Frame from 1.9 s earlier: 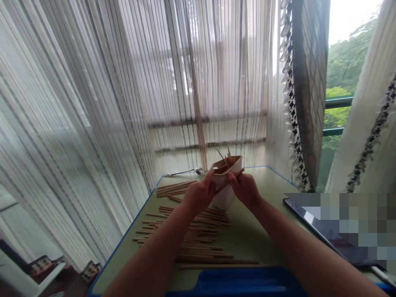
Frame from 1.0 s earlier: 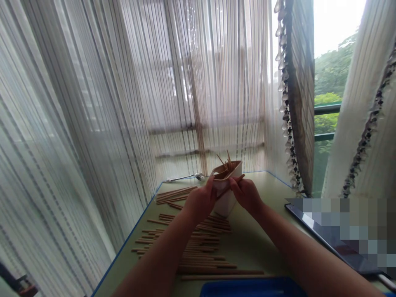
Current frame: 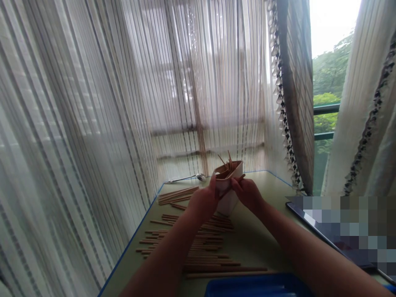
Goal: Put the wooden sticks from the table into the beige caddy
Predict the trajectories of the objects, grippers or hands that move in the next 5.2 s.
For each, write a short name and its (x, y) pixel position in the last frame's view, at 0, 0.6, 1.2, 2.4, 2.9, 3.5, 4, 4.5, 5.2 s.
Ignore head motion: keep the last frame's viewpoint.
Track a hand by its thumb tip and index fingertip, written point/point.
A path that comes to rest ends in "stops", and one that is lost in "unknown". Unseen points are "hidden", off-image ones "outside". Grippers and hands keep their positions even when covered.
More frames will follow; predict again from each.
long wooden stick: (226, 191) (227, 192) (227, 192) (224, 192) (224, 194) (226, 197) (231, 191) (230, 184) (240, 212)
left hand: (217, 190)/(214, 174) (218, 190)/(214, 172) (217, 190)/(214, 174) (215, 193)/(210, 174) (216, 193)/(212, 172) (203, 191)/(203, 192) (207, 200)/(206, 204) (218, 196)/(213, 181) (214, 198)/(215, 186)
right hand: (231, 178)/(234, 191) (231, 179)/(235, 191) (232, 179)/(234, 192) (229, 179)/(234, 194) (229, 180)/(232, 194) (241, 170)/(238, 184) (250, 167)/(246, 178) (252, 171)/(247, 175) (251, 171)/(251, 177)

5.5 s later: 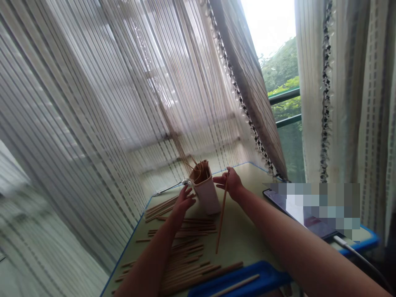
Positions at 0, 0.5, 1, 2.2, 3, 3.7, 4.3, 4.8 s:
long wooden stick: (222, 213) (224, 212) (225, 217) (226, 214) (226, 220) (231, 225) stops
left hand: (195, 197)/(191, 184) (196, 199)/(197, 191) (200, 198)/(199, 197) (198, 198)/(195, 196) (199, 198)/(197, 198) stops
right hand: (227, 169)/(227, 176) (227, 168)/(227, 176) (226, 168)/(226, 178) (218, 178)/(221, 180) (216, 185)/(219, 190) (213, 188)/(219, 190) (215, 186)/(219, 192) (216, 185)/(218, 190)

